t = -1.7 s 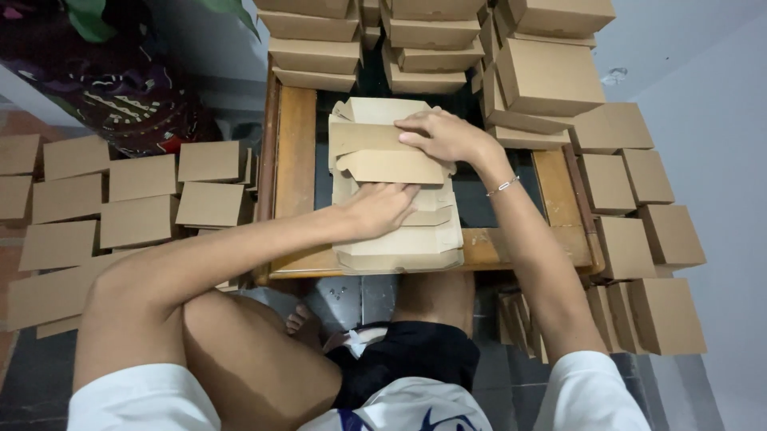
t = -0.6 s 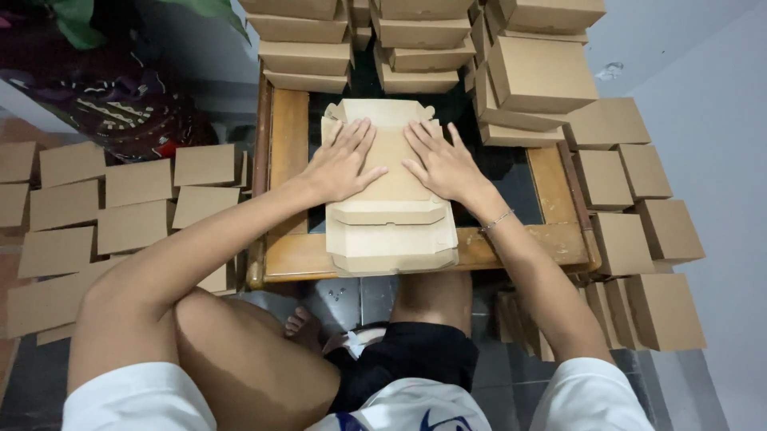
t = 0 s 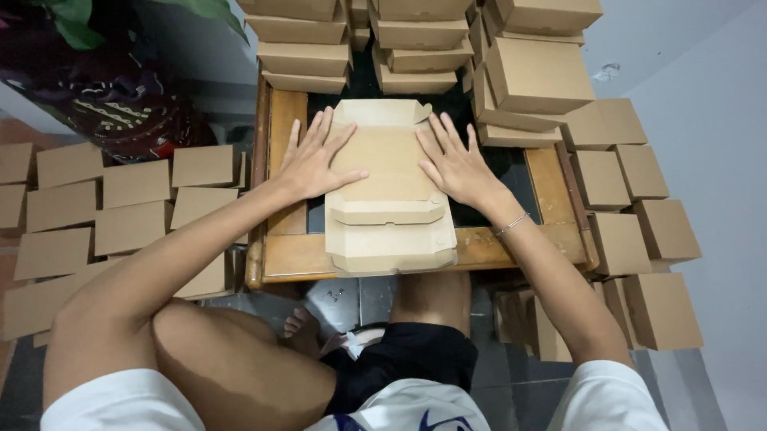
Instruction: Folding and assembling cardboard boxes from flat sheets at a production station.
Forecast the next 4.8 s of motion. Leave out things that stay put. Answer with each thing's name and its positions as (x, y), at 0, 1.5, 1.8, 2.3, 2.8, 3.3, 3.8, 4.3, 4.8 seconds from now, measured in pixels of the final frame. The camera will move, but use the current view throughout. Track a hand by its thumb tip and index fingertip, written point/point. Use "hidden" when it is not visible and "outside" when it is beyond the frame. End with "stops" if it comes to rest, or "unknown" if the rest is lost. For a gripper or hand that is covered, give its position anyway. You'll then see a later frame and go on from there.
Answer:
flat die-cut cardboard box blank: (385, 168) (382, 169) (384, 169) (383, 168) (382, 166) (382, 168) (383, 160) (379, 152) (378, 139)
left hand: (366, 175)/(351, 126) (363, 174)/(335, 110) (359, 176)/(338, 115) (362, 185)/(348, 127) (369, 197)/(360, 132) (359, 206)/(361, 134) (361, 146)/(354, 102) (347, 123)/(339, 110) (336, 91)/(341, 93)
right hand: (423, 162)/(420, 131) (337, 157)/(337, 140) (341, 158)/(340, 138) (386, 156)/(383, 130) (403, 158)/(411, 128) (418, 143)/(423, 124) (413, 143)/(459, 106) (401, 165)/(408, 156) (383, 166)/(383, 146)

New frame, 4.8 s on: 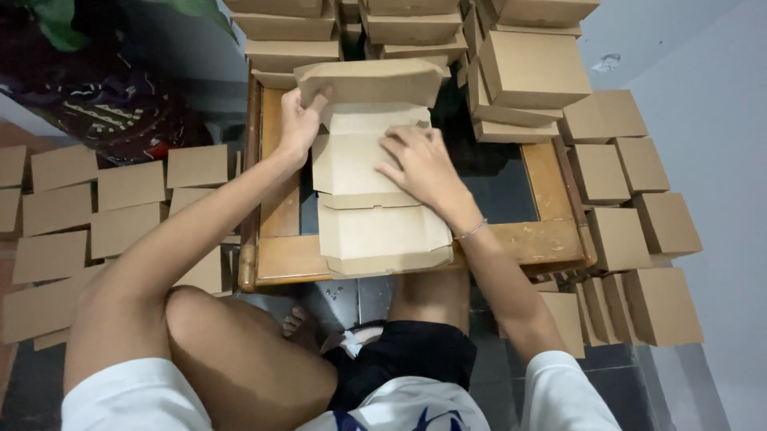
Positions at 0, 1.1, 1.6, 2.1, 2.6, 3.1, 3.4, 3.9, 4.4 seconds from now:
flat die-cut cardboard box blank: (373, 138) (379, 153) (384, 169) (382, 177) (380, 179) stops
left hand: (331, 90)/(336, 92) (366, 100)/(373, 118) (378, 138)/(391, 137) (374, 155)/(390, 136) (377, 167)/(393, 138) (400, 203)/(400, 159) (403, 221)/(402, 165) (402, 222)/(403, 166) (401, 222)/(400, 174)
right hand: (378, 165)/(378, 144) (383, 183)/(381, 162) (400, 179)/(405, 164) (414, 164)/(423, 158) (435, 133)/(426, 131) (412, 153)/(404, 138) (403, 148)/(406, 146) (378, 143)/(399, 157) (352, 144)/(372, 154)

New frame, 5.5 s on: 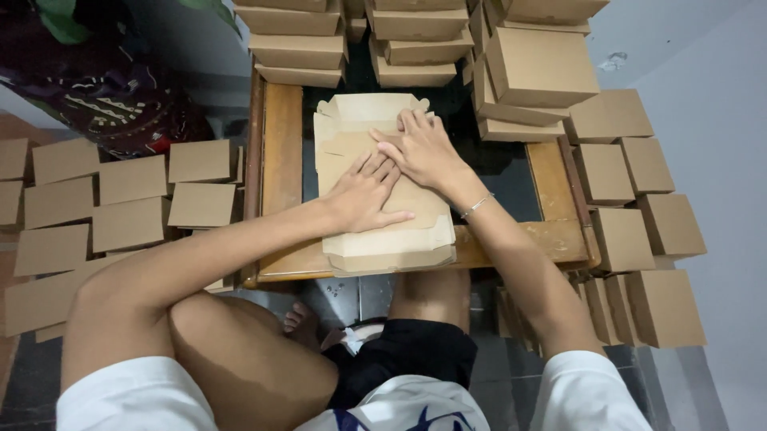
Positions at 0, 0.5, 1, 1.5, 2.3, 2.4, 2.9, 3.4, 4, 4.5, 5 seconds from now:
flat die-cut cardboard box blank: (382, 177) (385, 178) (386, 179) (385, 178) (397, 173) (405, 166) (433, 130) (433, 110) (417, 196) (393, 164) (388, 203)
left hand: (410, 216)/(399, 163) (403, 195)/(370, 138) (387, 183)/(347, 132) (385, 185)/(353, 124) (379, 130)/(377, 132) (381, 125)/(380, 128) (379, 119)/(383, 112) (369, 111)/(377, 101) (328, 78)/(380, 114) (379, 171)/(393, 166) (383, 156)/(389, 136)
right hand: (379, 148)/(381, 145) (404, 150)/(398, 141) (418, 156)/(415, 139) (419, 152)/(434, 134) (506, 130)/(483, 104) (524, 140)/(499, 105) (501, 140)/(481, 115) (481, 167)/(473, 154) (417, 128)/(422, 121) (397, 141)/(404, 132) (399, 132)/(401, 115)

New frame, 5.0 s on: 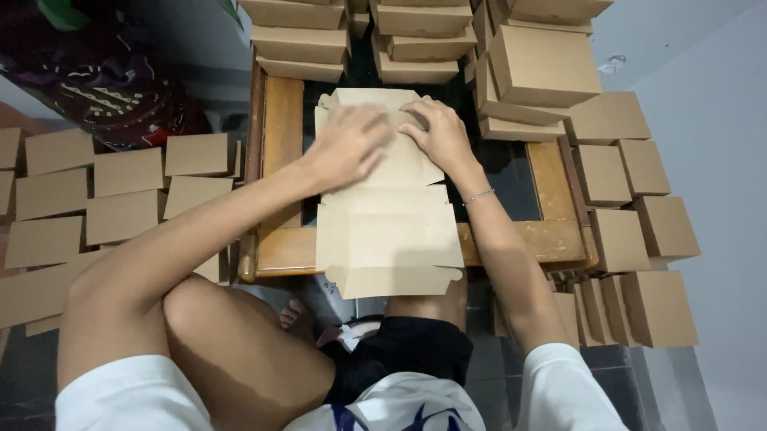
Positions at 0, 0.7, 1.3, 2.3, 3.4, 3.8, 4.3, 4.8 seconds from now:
left hand: (383, 153)/(390, 134) (341, 122)/(368, 113) (345, 127)/(361, 126) (406, 196)/(399, 150) (403, 207)/(403, 168) (403, 208)/(402, 176) (405, 203)/(409, 170) (401, 195)/(391, 138)
right hand: (400, 130)/(402, 113) (413, 126)/(398, 113) (426, 132)/(406, 130) (426, 142)/(408, 136) (382, 132)/(355, 140) (369, 130)/(342, 137) (388, 137)/(361, 134) (428, 134)/(403, 135)

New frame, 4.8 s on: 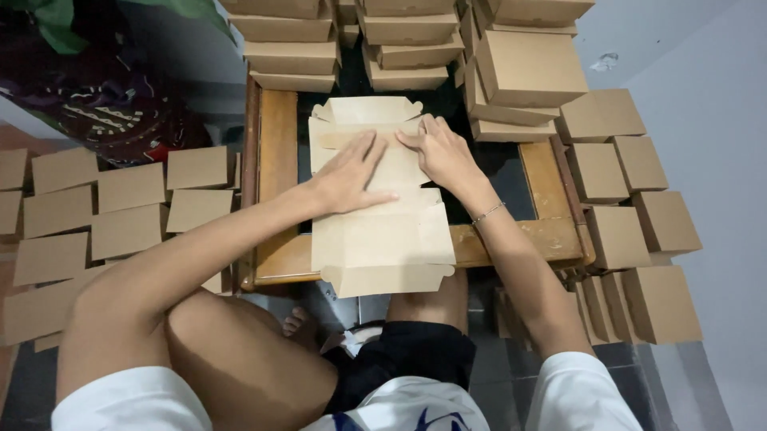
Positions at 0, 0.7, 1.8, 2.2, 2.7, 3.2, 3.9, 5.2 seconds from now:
flat die-cut cardboard box blank: (380, 206) (387, 204) (445, 162) (436, 193) stops
left hand: (395, 200)/(384, 143) (358, 156)/(354, 130) (336, 139)/(336, 151) (341, 199)/(322, 185) (341, 240)/(347, 217) (358, 217)/(358, 219) (347, 213)/(354, 197) (348, 210)/(356, 194)
right hand: (420, 138)/(396, 140) (448, 138)/(437, 140) (553, 174)/(577, 143) (492, 150)/(501, 113) (386, 230)/(389, 213) (387, 224)/(387, 214) (388, 238)/(360, 227) (390, 242)/(365, 227)

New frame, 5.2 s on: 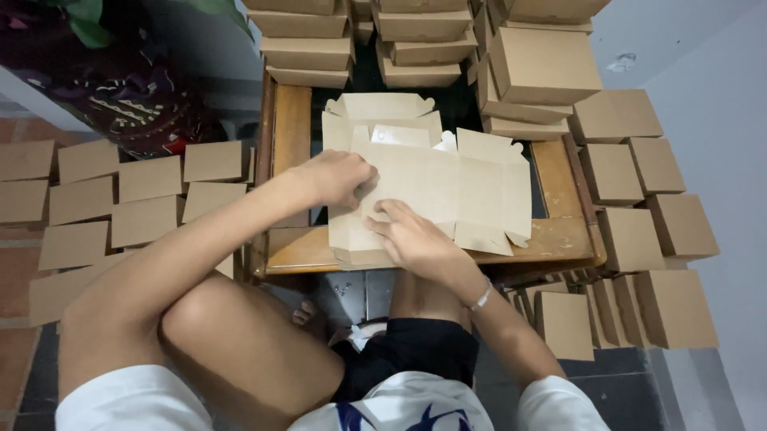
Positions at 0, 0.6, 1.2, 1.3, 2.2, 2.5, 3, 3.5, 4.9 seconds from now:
flat die-cut cardboard box blank: (439, 192) (439, 193) (432, 192) (430, 193) (429, 189) (429, 186) (423, 189) stops
left hand: (351, 207)/(359, 191) (345, 217)/(346, 217) (340, 230)/(339, 228) (343, 240)/(341, 229) (365, 219)/(353, 221) (362, 209)/(347, 211) (359, 212)/(342, 202) (345, 226)/(337, 204) (343, 226)/(340, 203)
right hand: (392, 240)/(367, 225) (398, 248)/(393, 224) (395, 246)/(389, 225) (395, 246)/(390, 226) (402, 218)/(406, 217) (402, 224)/(408, 208) (381, 226)/(391, 199) (361, 221)/(371, 192) (402, 234)/(420, 204)

